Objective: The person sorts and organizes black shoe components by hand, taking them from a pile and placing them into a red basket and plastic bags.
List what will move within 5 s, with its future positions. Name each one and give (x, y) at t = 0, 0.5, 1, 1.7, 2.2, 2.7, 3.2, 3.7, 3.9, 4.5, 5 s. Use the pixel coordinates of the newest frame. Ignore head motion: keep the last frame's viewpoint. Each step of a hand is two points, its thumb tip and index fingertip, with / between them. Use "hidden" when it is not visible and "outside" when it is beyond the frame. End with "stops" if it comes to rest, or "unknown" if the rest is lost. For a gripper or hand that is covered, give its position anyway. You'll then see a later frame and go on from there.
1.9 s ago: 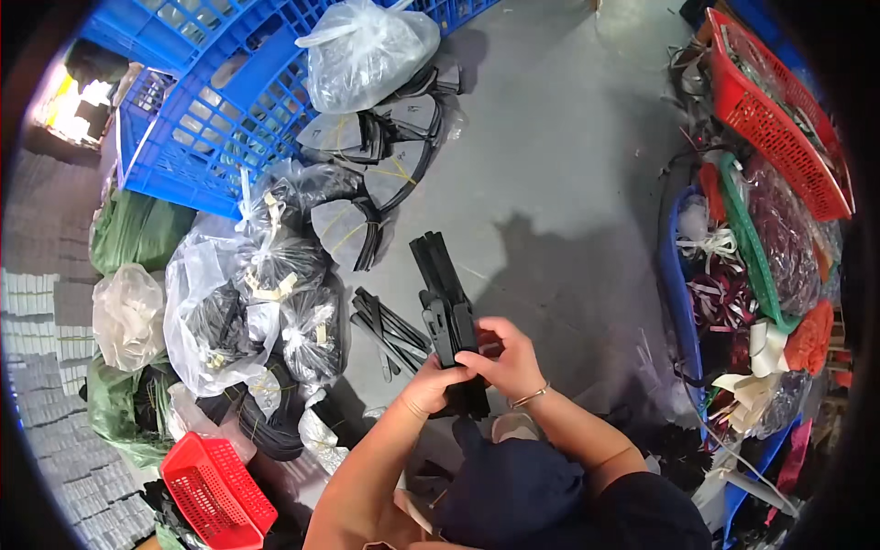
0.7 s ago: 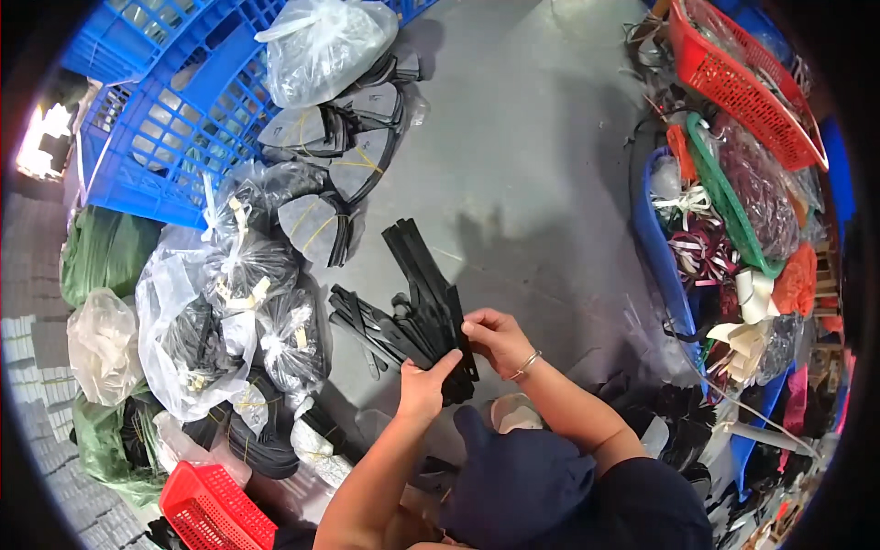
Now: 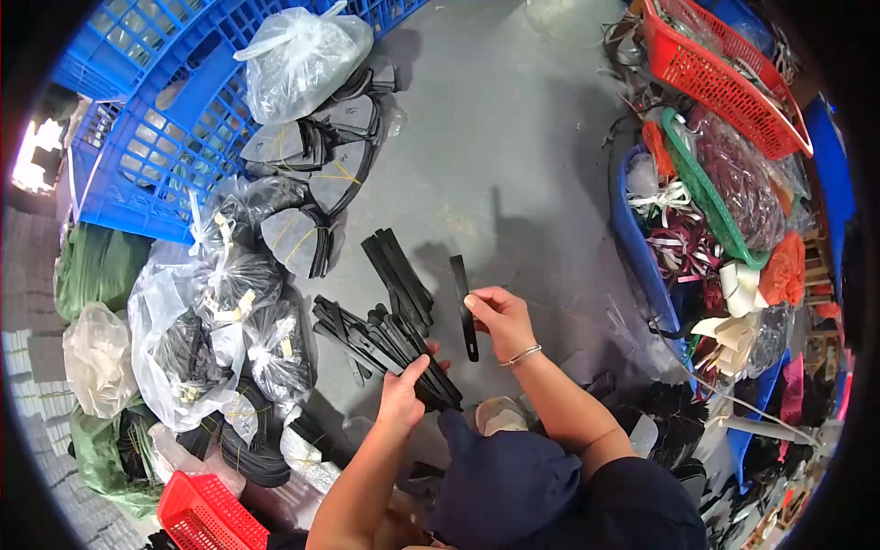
large bunch of black strips: (410, 355) (401, 350) (394, 355) (393, 354) (367, 346) (390, 354) (388, 353) (385, 353) (383, 355) (359, 350) (341, 349)
single black strip: (465, 308) (475, 271) (459, 286) (457, 328) (466, 311) (473, 272) (471, 282) (466, 289) (468, 290) (425, 335) (442, 333)
left hand: (426, 359)/(424, 345) (408, 356)/(411, 337) (406, 363)/(410, 338) (413, 362)/(417, 340) (386, 346)/(383, 334) (420, 364)/(418, 345) (402, 357)/(406, 339) (403, 358)/(404, 337) (403, 361)/(405, 338) (389, 352)/(388, 332) (364, 349)/(361, 332)
right hand: (471, 299)/(469, 297) (482, 255)/(480, 252) (466, 275)/(466, 272) (432, 336)/(432, 321) (438, 305)/(444, 311) (451, 255)/(454, 264) (447, 267)/(452, 274) (435, 287)/(445, 289) (435, 290)/(444, 288) (401, 372)/(419, 352) (409, 339)/(424, 339)

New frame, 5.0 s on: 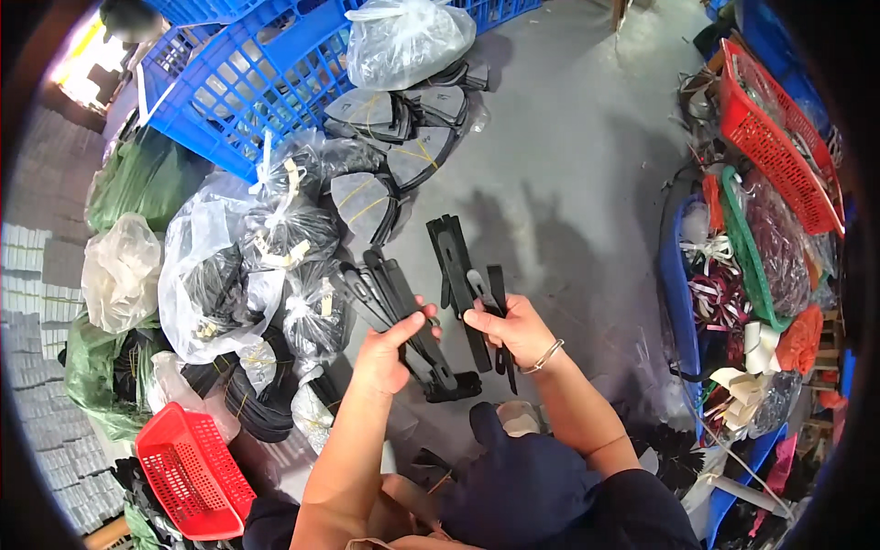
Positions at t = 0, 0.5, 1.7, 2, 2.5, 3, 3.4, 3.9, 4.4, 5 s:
large bunch of black strips: (396, 313) (395, 315) (113, 327) (109, 375) (123, 363) (144, 350) (233, 351) (269, 366) (263, 359) (203, 334)
single black strip: (500, 319) (507, 312) (85, 268) (78, 343) (104, 298) (131, 289) hidden hidden hidden hidden
single black strip: hidden hidden hidden hidden hidden hidden hidden (466, 260) (439, 197) (112, 188)
left hand: (420, 318)/(419, 302) (420, 322)/(417, 308) (120, 344)/(128, 284) (123, 402)/(126, 357) (128, 368)/(127, 322) (160, 357)/(154, 323) (250, 349)/(261, 326) (274, 356)/(274, 346) (274, 353)/(274, 342) (212, 334)/(218, 312)
right hand: (469, 317)/(481, 321) (473, 300)/(485, 304) (83, 305)/(102, 295) (98, 385)/(98, 365) (109, 334)/(115, 319) (134, 336)/(143, 321) (226, 335)/(278, 283) (462, 252)/(476, 250) (435, 193)/(441, 192) (104, 194)/(117, 168)

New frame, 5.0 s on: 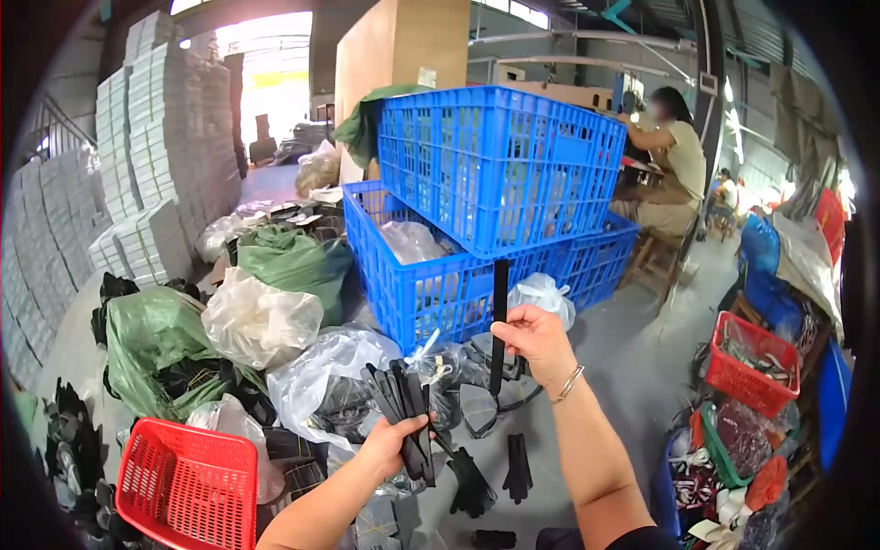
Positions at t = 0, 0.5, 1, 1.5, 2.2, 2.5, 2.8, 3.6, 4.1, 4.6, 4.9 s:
large bunch of black strips: (407, 417) (397, 427) (403, 425) (400, 430) (412, 427) (400, 411) (379, 408) (253, 462) (177, 518) (212, 512) (233, 493)
single black strip: (498, 327) (494, 341) (514, 342) (520, 349) hidden hidden hidden hidden hidden hidden hidden
single black strip: hidden hidden hidden hidden hidden (437, 430) (422, 412) (299, 457) (229, 470) (234, 472) (267, 449)
left hand: (424, 419)/(425, 412) (418, 432)/(419, 423) (421, 433)/(422, 422) (422, 434)/(421, 426) (428, 432)/(430, 421) (422, 419)/(424, 407) (400, 413)/(398, 408) (269, 461)/(268, 453) (172, 507)/(173, 504) (206, 501)/(207, 495) (229, 478)/(227, 478)
right hand: (496, 326)/(503, 323) (492, 341)/(498, 338) (512, 345)/(519, 341) (517, 348)/(522, 346) (470, 409)/(462, 411) (429, 432)/(420, 427) (423, 420)/(415, 424) (298, 457)/(292, 464) (226, 471)/(227, 469) (230, 466)/(234, 460) (270, 460)/(270, 447)

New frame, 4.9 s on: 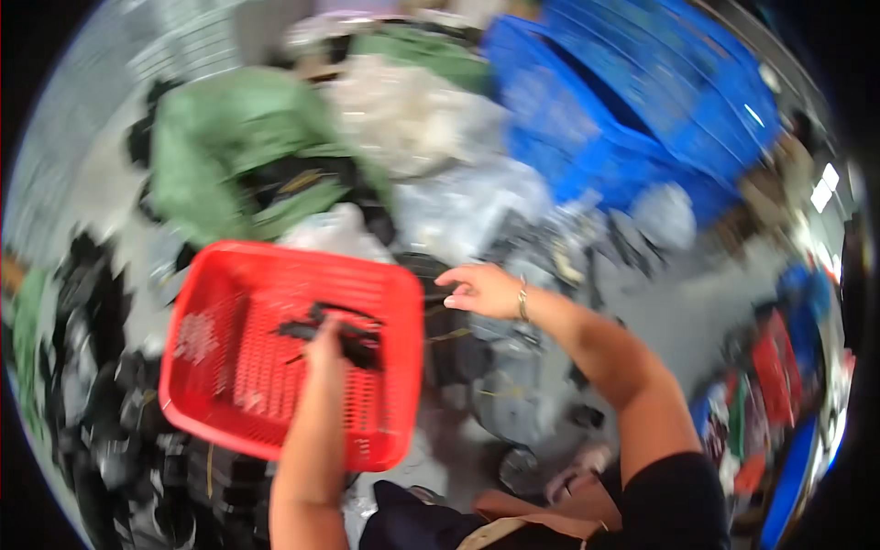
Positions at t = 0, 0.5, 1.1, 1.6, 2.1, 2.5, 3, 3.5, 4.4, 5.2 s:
large bunch of black strips: (334, 337) (306, 321) (339, 323) stops
fanned bunch of black strips: (586, 358) (586, 358) (581, 352) (588, 344) (601, 364) (530, 498) outside (256, 532) (257, 316) (250, 328)
straight bunch of black strips: (632, 361) (632, 361) (629, 344) (628, 348) (660, 359) (697, 332) (654, 351) (395, 359) (365, 350) (291, 365)
single black strip: (443, 286) (647, 366) hidden hidden hidden hidden hidden hidden hidden hidden
left hand: (338, 318)/(331, 317) (301, 311)/(278, 309) (579, 358)/(556, 354) (579, 360)/(571, 350) (602, 374)/(598, 366) (537, 503)/(525, 494) outside (206, 528)/(214, 516) (251, 305)/(252, 303) (228, 345)/(211, 313)
right hand: (451, 303)/(442, 284) (638, 369)/(641, 373) (602, 364)/(613, 354) (604, 365)/(611, 359) (642, 364)/(641, 363) (705, 333)/(695, 334) (674, 349)/(672, 339) (450, 353)/(454, 330) (353, 345)/(364, 348) (295, 346)/(297, 347)

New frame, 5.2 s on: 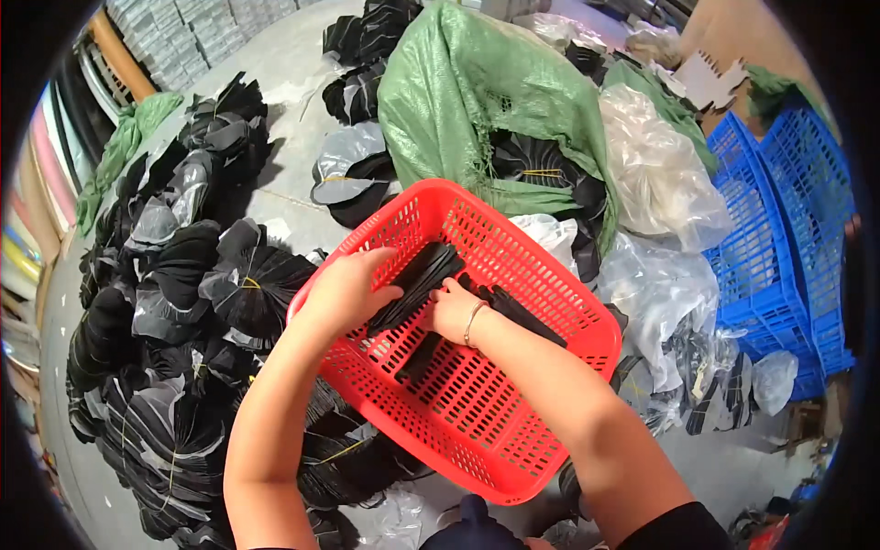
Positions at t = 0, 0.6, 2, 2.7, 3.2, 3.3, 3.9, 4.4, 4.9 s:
straight bunch of black strips: (429, 344) (439, 324) stops
small clear bag of black parts: hidden hidden hidden hidden (653, 313) (657, 310) (687, 400) (719, 440) (684, 452)
left hand: (394, 297)/(391, 252) (338, 425)/(337, 414) unknown
right hand: (442, 326)/(441, 327) (567, 361)/(558, 340) (468, 514)/(467, 513) (595, 464)/(594, 459) (664, 313)/(677, 301) (671, 297)/(683, 290) (709, 387)/(711, 375) (744, 422)/(745, 416) (690, 458)/(691, 453)

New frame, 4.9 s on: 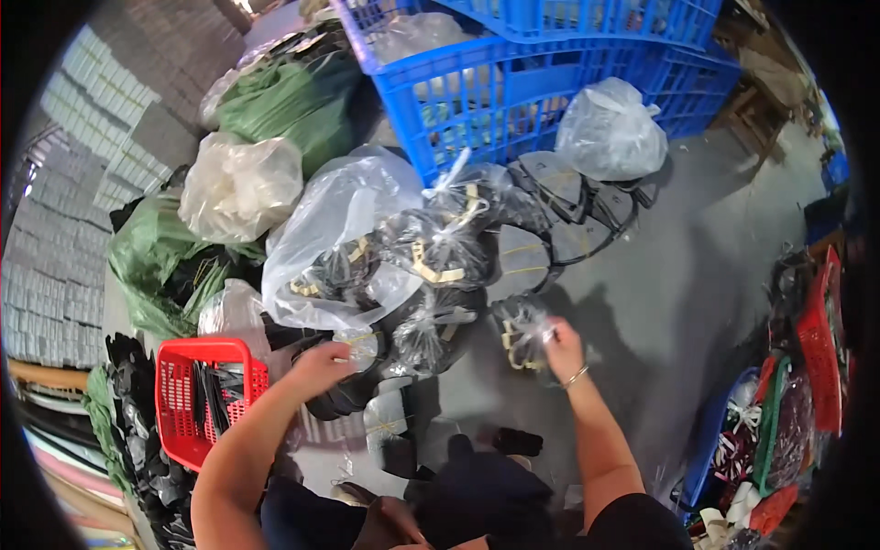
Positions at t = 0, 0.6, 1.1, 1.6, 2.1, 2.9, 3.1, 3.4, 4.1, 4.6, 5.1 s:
large translucent white bag: (338, 245) (344, 233) (309, 217) (328, 208) (327, 217) (311, 219) (296, 217) (296, 217) (309, 234) (328, 231) (328, 231)
small clear bag of black parts: (523, 333) (538, 348) stops
small clear bag of black parts: (349, 264) (349, 264) (349, 264) (349, 264) (360, 225) (369, 227) (342, 213) (351, 210) hidden hidden hidden
small clear bag of black parts: hidden hidden hidden hidden hidden hidden hidden (337, 252) (337, 252) (359, 257) (435, 289)
left hand: (352, 369)/(350, 356) (314, 236)/(313, 200) (279, 223)/(276, 197) (313, 222)/(313, 210) (375, 271)/(382, 259) (315, 231)/(316, 231) (363, 245)/(366, 242) (381, 250)/(384, 232) (362, 307)/(353, 281) (351, 284)/(341, 253) (410, 335)/(409, 291)
right hand: (543, 332)/(542, 324) (442, 322)/(431, 308) (350, 199)/(336, 174) (338, 186)/(312, 178) (365, 225)/(390, 227) (373, 212)/(379, 210) (319, 177)/(323, 169) (435, 274)/(428, 259) (423, 296)/(421, 283) (368, 296)/(371, 271) (445, 292)/(425, 290)

